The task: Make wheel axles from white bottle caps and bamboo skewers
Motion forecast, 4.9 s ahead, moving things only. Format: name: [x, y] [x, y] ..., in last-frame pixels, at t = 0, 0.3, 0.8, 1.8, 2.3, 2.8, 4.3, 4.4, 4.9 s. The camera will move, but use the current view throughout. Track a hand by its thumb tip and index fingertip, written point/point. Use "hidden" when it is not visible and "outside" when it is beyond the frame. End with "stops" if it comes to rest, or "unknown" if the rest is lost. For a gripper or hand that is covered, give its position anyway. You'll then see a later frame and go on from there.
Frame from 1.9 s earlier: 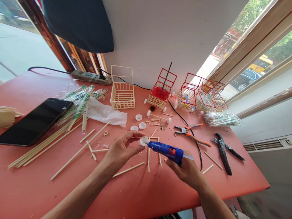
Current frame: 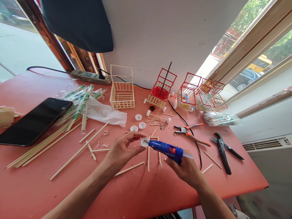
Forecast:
blue hot glue gun: [169, 150] [169, 150] [169, 151] [169, 150] [171, 145] [226, 135] [229, 154] stops
white bottle cap: [145, 142] [144, 141] [145, 142] [145, 142] [143, 140] [140, 137] [134, 133] [135, 133] [132, 130]
left hand: [146, 146]/[146, 137] [145, 145]/[144, 136] [146, 146]/[145, 137] [145, 146]/[147, 137] [144, 144]/[143, 135] [144, 141]/[139, 132] [138, 137]/[134, 127] [138, 137]/[134, 127] [136, 133]/[132, 125]
right hand: [164, 157]/[169, 160] [165, 157]/[171, 160] [164, 158]/[168, 161] [167, 157]/[169, 160] [173, 152]/[168, 161] [222, 144]/[209, 135] [126, 172]/[127, 171] [123, 173]/[126, 171] [152, 167]/[139, 167]

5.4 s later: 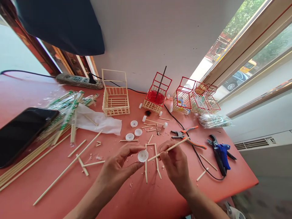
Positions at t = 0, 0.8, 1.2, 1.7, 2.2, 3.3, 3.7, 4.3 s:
short bamboo skewer: [169, 149] [164, 152] [164, 152] [163, 154] [162, 155] stops
left hand: [143, 160]/[144, 149] [143, 161]/[145, 151] [144, 160]/[146, 151] [144, 161]/[146, 151] [144, 161]/[147, 152] [145, 162]/[148, 154] stops
right hand: [161, 151]/[160, 154] [158, 153]/[154, 155] [158, 153]/[153, 156] [157, 155]/[152, 157] [156, 156]/[151, 158] [154, 158]/[151, 160] stops

